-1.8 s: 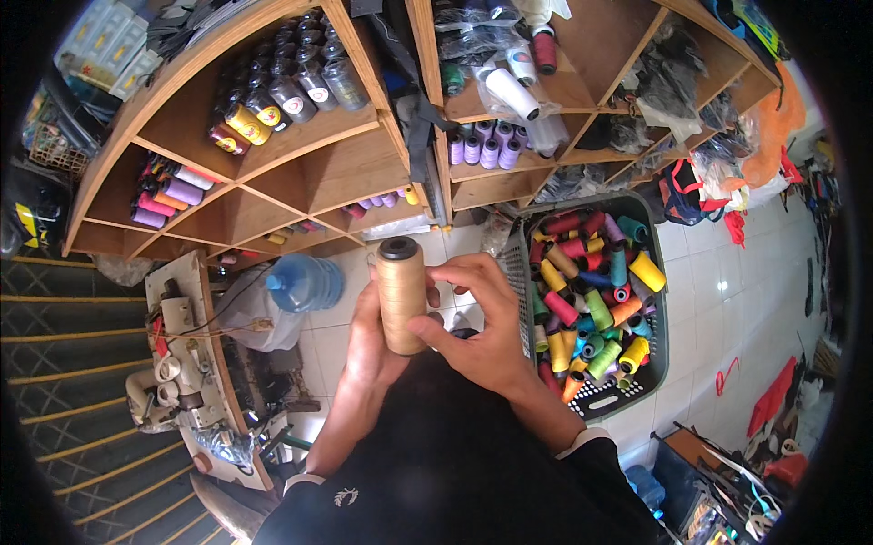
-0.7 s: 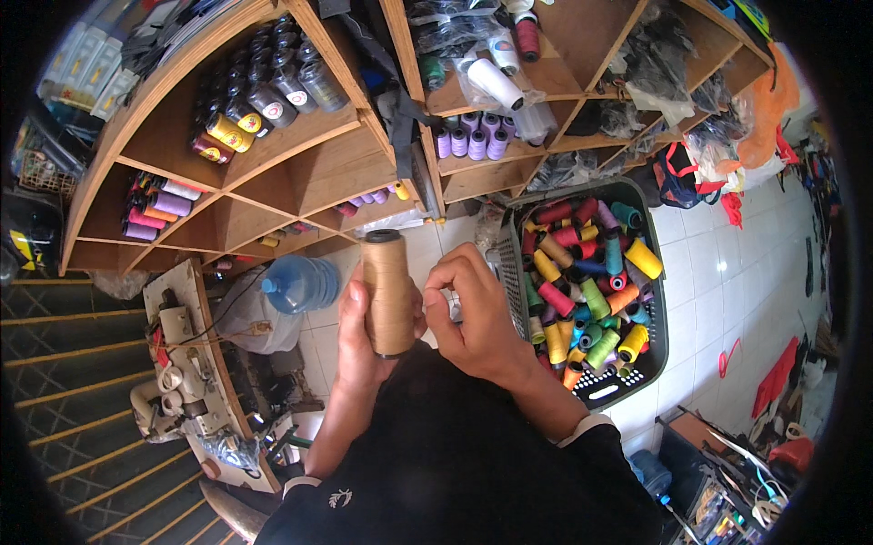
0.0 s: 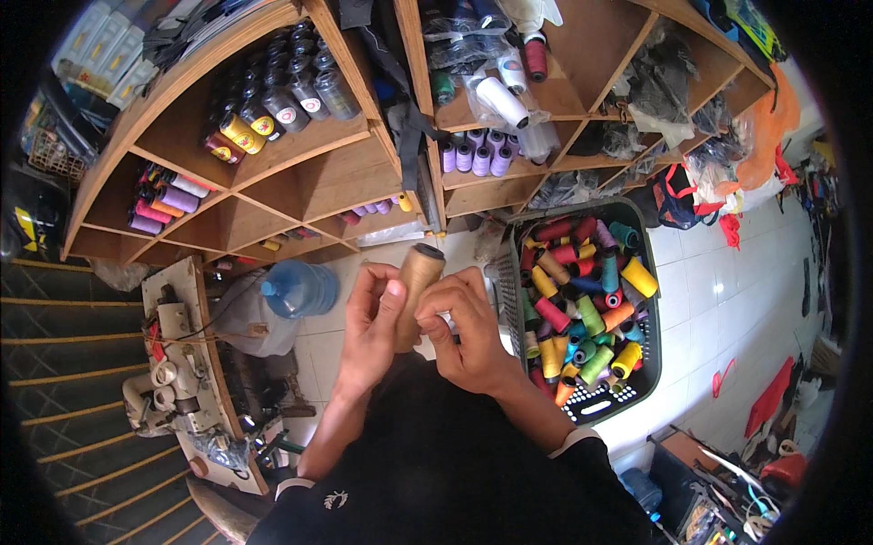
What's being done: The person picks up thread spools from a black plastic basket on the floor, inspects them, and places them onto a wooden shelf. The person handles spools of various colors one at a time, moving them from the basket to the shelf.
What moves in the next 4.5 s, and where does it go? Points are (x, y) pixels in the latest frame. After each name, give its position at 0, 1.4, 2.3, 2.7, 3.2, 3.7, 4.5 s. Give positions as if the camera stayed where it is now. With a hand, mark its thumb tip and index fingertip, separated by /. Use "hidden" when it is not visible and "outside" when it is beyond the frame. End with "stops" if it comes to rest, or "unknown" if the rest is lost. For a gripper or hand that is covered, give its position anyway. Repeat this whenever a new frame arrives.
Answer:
tan thread spool: (417, 293) (168, 308) (122, 244) (126, 189) (145, 172) (151, 168) (141, 187)
left hand: (395, 279)/(402, 279) (170, 315)/(167, 296) (134, 247)/(128, 243) (135, 190)/(133, 183) (155, 169)/(158, 161) (162, 166)/(166, 159) (139, 210)/(136, 213)
right hand: (423, 318)/(426, 314) (179, 329)/(179, 299) (125, 253)/(131, 235) (118, 202)/(135, 180) (127, 191)/(151, 170) (133, 189)/(156, 170) (132, 236)/(140, 223)

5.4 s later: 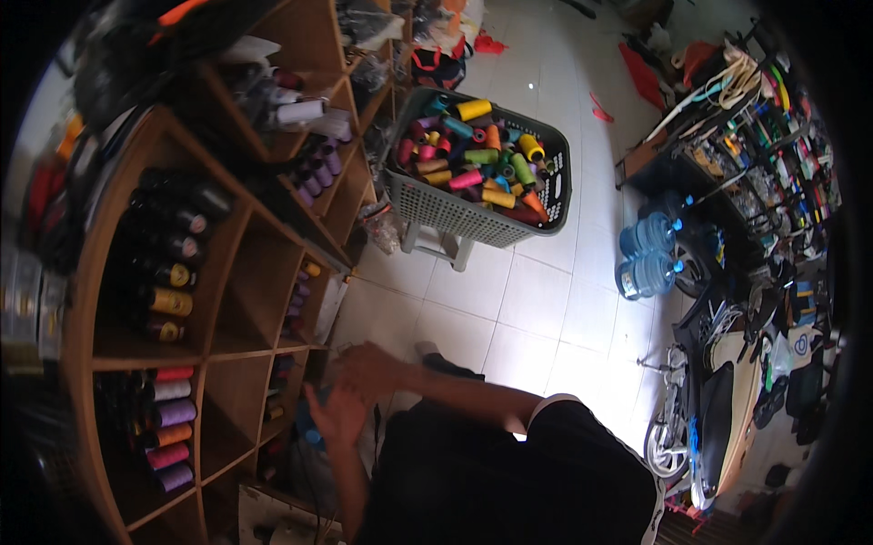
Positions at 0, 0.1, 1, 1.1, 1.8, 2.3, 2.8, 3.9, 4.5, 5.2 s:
tan thread spool: hidden hidden hidden hidden hidden (548, 158) (509, 122) (426, 135) (413, 147) (414, 147)
left hand: (307, 382)/(344, 362) (329, 367)/(359, 353) (328, 348)/(327, 353) (329, 337)/(328, 343) (403, 364)/(403, 374) (396, 323)/(390, 331) (500, 130)/(486, 120) (442, 155)/(417, 157) (444, 167)/(410, 164) (437, 173)/(411, 172)
right hand: (354, 399)/(343, 375) (384, 348)/(387, 334) (479, 315)/(476, 313) (487, 306)/(486, 305) (543, 179)/(551, 184) (551, 162)/(558, 160) (533, 114)/(526, 110) (463, 144)/(463, 144) (438, 156)/(435, 153) (440, 150)/(441, 152)

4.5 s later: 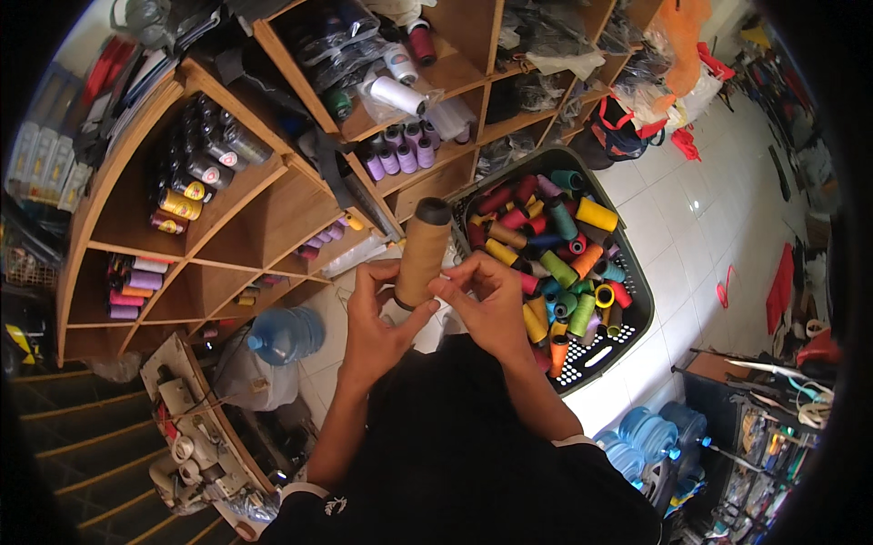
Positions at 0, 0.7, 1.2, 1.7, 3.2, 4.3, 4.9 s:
tan thread spool: (423, 253) (418, 258) (431, 264) (435, 260) (416, 254) (515, 288) (500, 304)
left hand: (434, 301)/(401, 271) (411, 307)/(396, 279) (432, 316)/(405, 276) (437, 312)/(407, 285) (395, 297)/(387, 279) (480, 295)/(488, 306) (494, 317)/(497, 299)
right hand: (434, 287)/(443, 275) (434, 288)/(439, 287) (468, 279)/(482, 259) (471, 281)/(480, 259) (449, 291)/(451, 284) (510, 314)/(520, 283) (494, 334)/(506, 307)

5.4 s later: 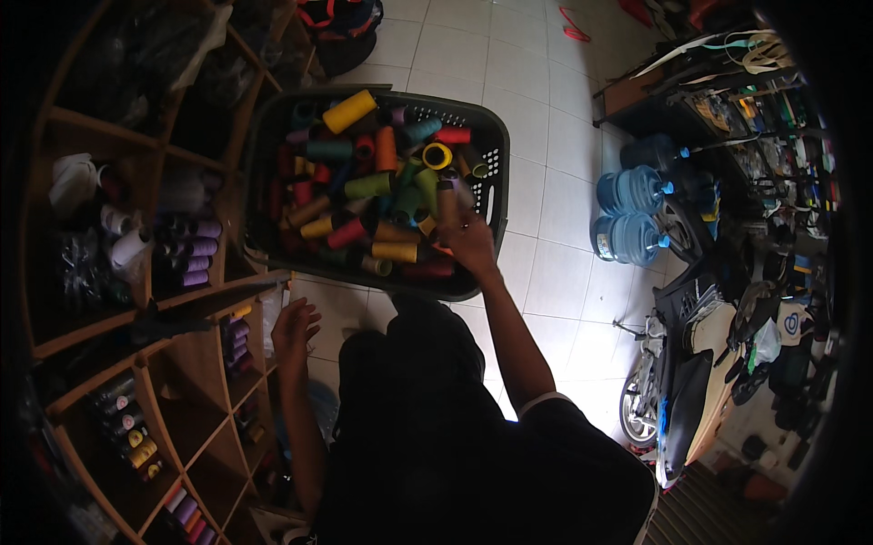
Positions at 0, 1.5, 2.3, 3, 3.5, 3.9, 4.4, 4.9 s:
tan thread spool: (308, 211) (308, 211) (308, 211) (298, 210) (260, 246) (241, 300) (222, 330) (224, 341)
gray thread spool: hidden (400, 153) (408, 187) stops
large yellow thread spool: (349, 110) (349, 110) (368, 124) (377, 118) stops
left hand: (305, 311)/(305, 300) (301, 379)/(303, 378) (309, 390)/(310, 388) (305, 372)/(305, 371) (246, 323)/(263, 309) (254, 324)/(253, 290) (268, 350)/(227, 319) (233, 372)/(227, 327)
right hand: (444, 229)/(459, 214) (430, 147)/(441, 148) (390, 113)/(406, 112) (308, 222)/(297, 212) (290, 268)/(254, 264) (294, 326)/(255, 310) (231, 327)/(214, 308) (295, 186)/(292, 185)

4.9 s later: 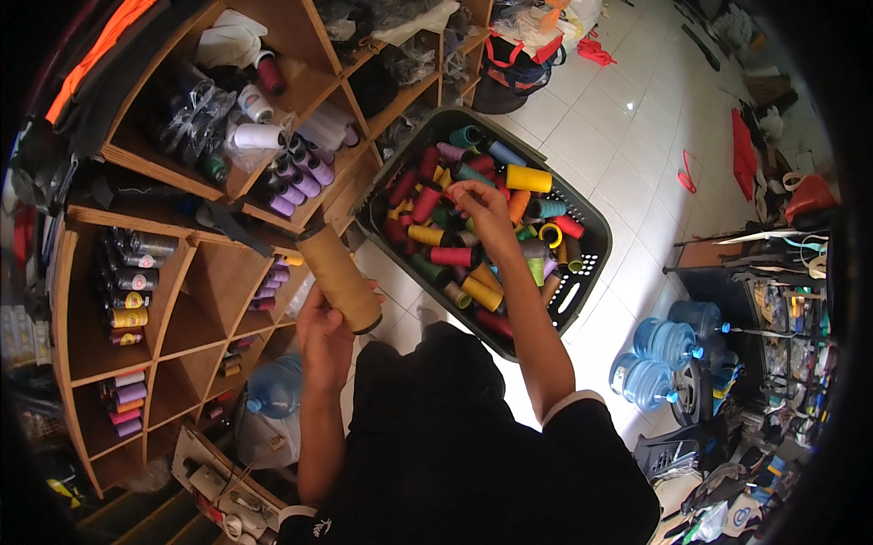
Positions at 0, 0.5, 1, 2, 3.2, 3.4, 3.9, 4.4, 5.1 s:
tan thread spool: (340, 279) (323, 292) (259, 339) (231, 394) (309, 300) (319, 298) (289, 307) (282, 305) (273, 304)
left hand: (337, 311)/(345, 268) (319, 325)/(325, 285) (255, 369)/(261, 333) (211, 420)/(237, 379) (295, 323)/(312, 283) (303, 320)/(318, 281) (268, 326)/(299, 295) (257, 320)/(293, 287) (259, 324)/(270, 286)
right hand: (456, 195)/(451, 191) (383, 284)/(384, 255) (277, 373)/(260, 333) (226, 350)/(234, 348) (315, 285)/(314, 265) (332, 272)/(333, 265) (445, 217)/(451, 215) (347, 296)/(337, 265) (299, 324)/(302, 300)

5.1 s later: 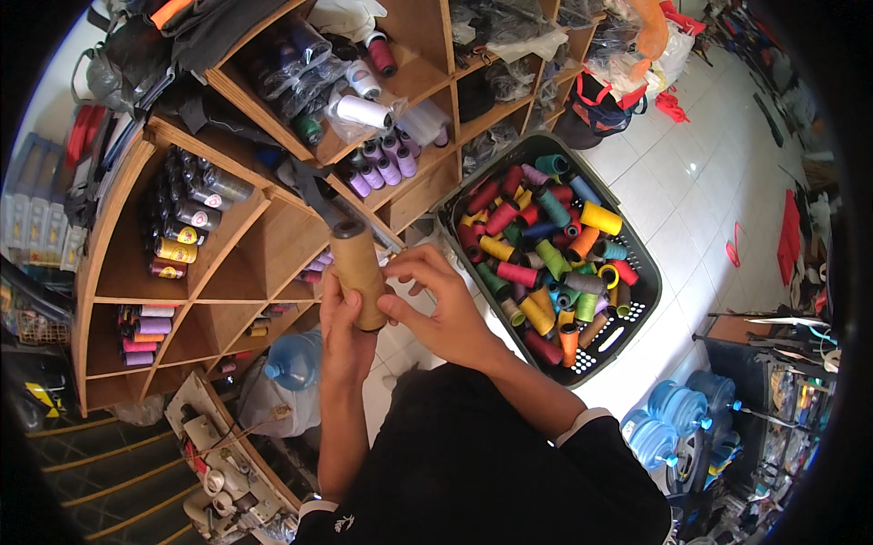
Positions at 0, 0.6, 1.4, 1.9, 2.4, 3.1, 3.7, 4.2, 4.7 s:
tan thread spool: (359, 275) (369, 278) (354, 333) (258, 318) (187, 389) (166, 409) (152, 414) (129, 370) (121, 330)
left hand: (346, 291)/(359, 258) (380, 295)/(349, 269) (346, 351)/(334, 305) (228, 339)/(242, 306) (188, 401)/(184, 385) (179, 419)/(163, 414) (158, 420)/(149, 417) (135, 378)/(129, 372) (121, 336)/(120, 331)
right hand: (386, 301)/(393, 278) (403, 316)/(413, 310) (363, 304)/(361, 300) (272, 306)/(274, 305) (198, 380)/(201, 379) (172, 417)/(164, 400) (155, 415)/(151, 405) (133, 375)/(129, 364) (121, 346)/(124, 323)

